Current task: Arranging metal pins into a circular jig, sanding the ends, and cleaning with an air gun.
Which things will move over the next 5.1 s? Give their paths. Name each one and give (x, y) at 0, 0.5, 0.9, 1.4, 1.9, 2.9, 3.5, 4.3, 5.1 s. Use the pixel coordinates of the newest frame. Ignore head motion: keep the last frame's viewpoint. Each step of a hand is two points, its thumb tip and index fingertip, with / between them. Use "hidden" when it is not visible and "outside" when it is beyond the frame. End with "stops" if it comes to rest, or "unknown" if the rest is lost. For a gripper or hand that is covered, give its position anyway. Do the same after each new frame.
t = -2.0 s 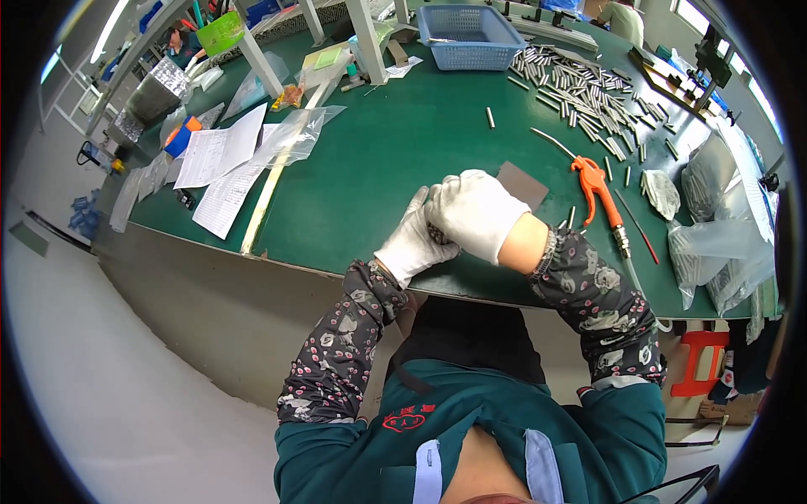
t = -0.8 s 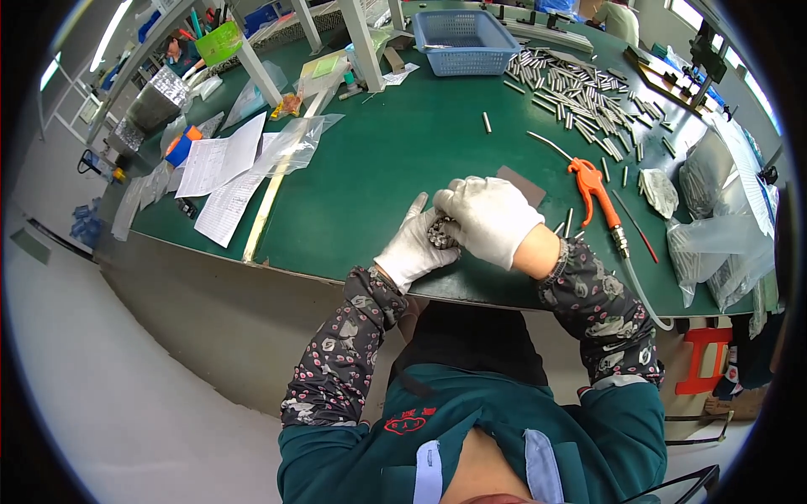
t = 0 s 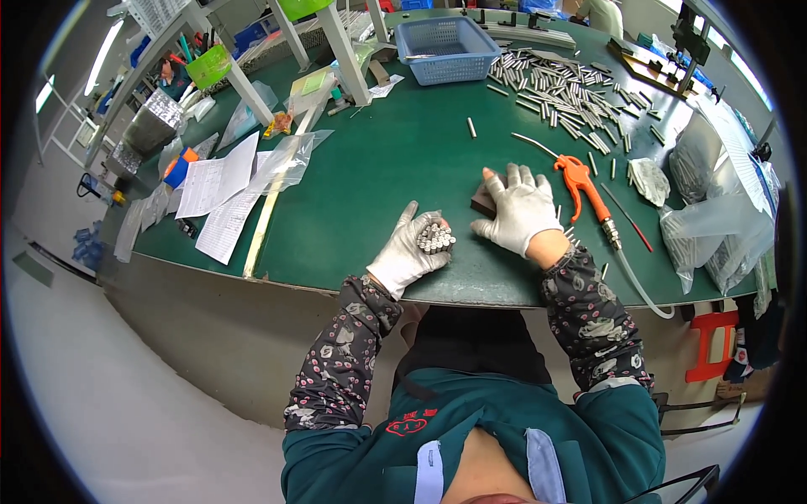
brown sanding block: (492, 199) (484, 173) (440, 232) (493, 199) (504, 203) stops
left hand: (450, 265)/(444, 225) (454, 260)/(449, 221) (453, 259)/(454, 232) (452, 269)/(450, 231) (454, 255)/(447, 217) (437, 262)/(425, 209) (441, 255)/(429, 210) (441, 248)/(431, 219) (441, 247)/(429, 222)
right hand: (488, 213)/(493, 167) (481, 204)/(476, 167) (450, 264)/(431, 235) (490, 218)/(491, 190) (436, 247)/(444, 223) (429, 250)/(429, 220) (431, 245)/(427, 216) (435, 246)/(428, 222) (440, 246)/(438, 233)

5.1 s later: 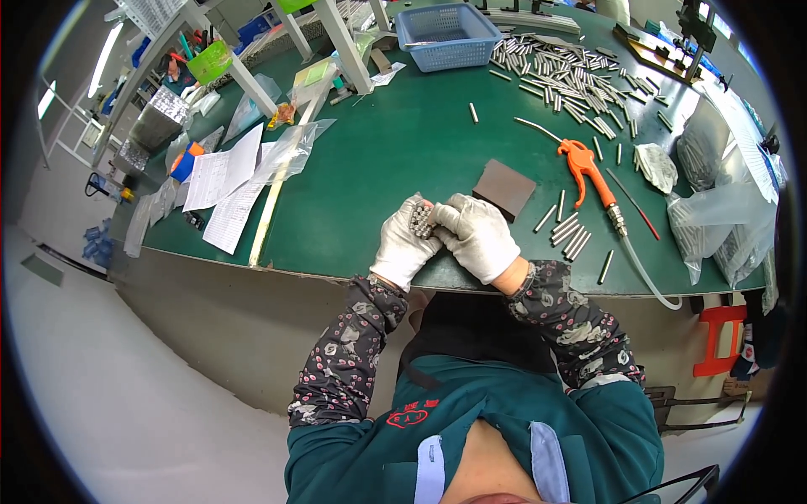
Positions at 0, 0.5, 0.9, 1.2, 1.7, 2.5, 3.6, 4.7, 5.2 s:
single metal pin: hidden (441, 213) (463, 194) (465, 205) (460, 208) (456, 212) (434, 219) stops
right hand: (440, 232)/(437, 219) (440, 223)/(443, 210) (469, 194)/(466, 185) (464, 211)/(456, 205) (458, 216)/(451, 206) (452, 219)/(452, 213) (430, 226)/(429, 218) (442, 226)/(433, 219) (440, 225)/(434, 218)

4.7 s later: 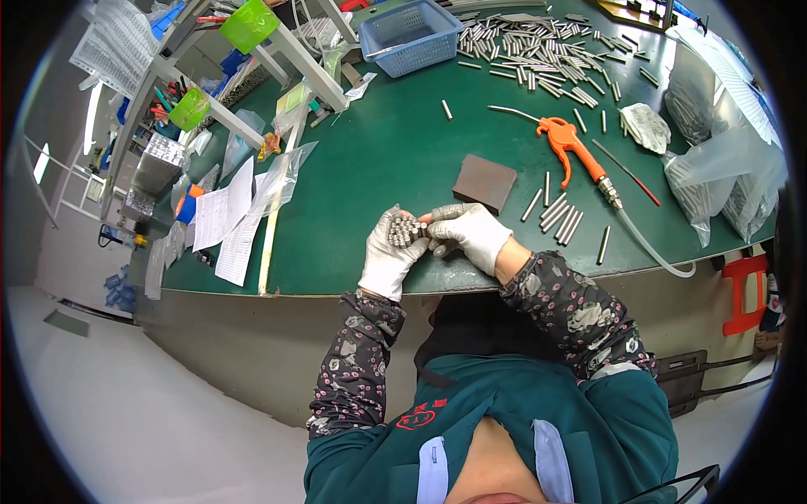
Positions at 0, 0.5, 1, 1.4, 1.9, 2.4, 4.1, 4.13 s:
bundle of metal pins: (405, 232) (405, 232) (407, 231) (406, 231) (408, 230) (406, 235) (423, 232) (422, 232)
orange air gun: (564, 139) (564, 139) (564, 139) (564, 139) (564, 139) (564, 139) (579, 375) (576, 356)
right hand: (429, 230)/(422, 223) (427, 229)/(422, 223) (427, 227)/(422, 222) (416, 240)/(418, 229) (426, 230)/(425, 225) (426, 243)/(419, 232) (590, 405)/(577, 390) (584, 386)/(576, 371)

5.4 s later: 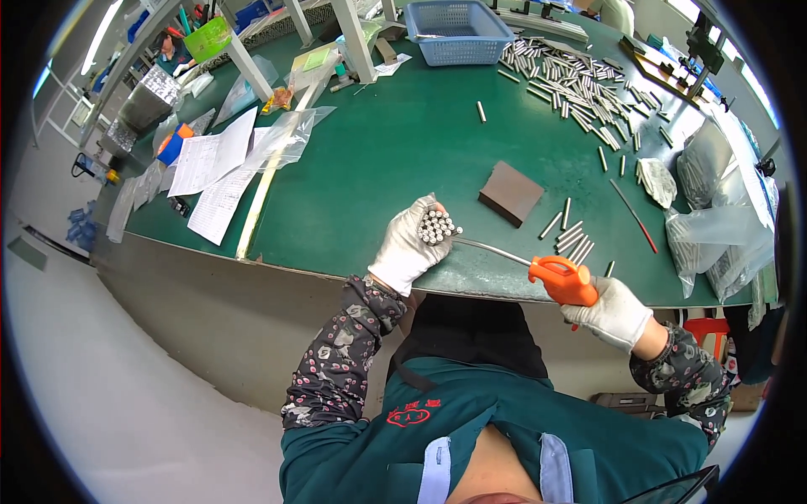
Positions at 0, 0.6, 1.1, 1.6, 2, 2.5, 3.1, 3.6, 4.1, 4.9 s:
orange air gun: (565, 281) (560, 270) (559, 265) (556, 277) (568, 277) (563, 281) (556, 276) (635, 176) (618, 179) (620, 181)
right hand: (564, 315)/(568, 307) (555, 305)/(556, 289) (556, 299)/(557, 283) (556, 304)/(559, 294) (564, 310)/(564, 300) (557, 315)/(557, 302) (550, 307)/(549, 295) (633, 198)/(633, 191) (619, 200)/(622, 176) (456, 240)/(454, 214)

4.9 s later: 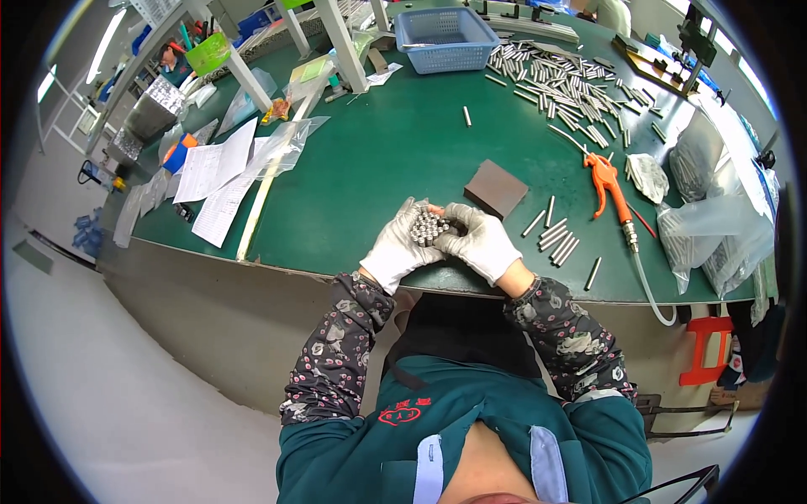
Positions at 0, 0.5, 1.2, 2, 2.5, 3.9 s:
left hand: (444, 256)/(433, 208) (452, 249)/(431, 190) (455, 262)/(413, 176) (451, 267)/(414, 176) (457, 256)/(424, 178) (413, 253)/(394, 191)
right hand: (441, 239)/(440, 215) (437, 235)/(437, 212) (442, 247)/(439, 219) (440, 246)/(438, 219) (443, 249)/(442, 218) (445, 219)/(446, 208)

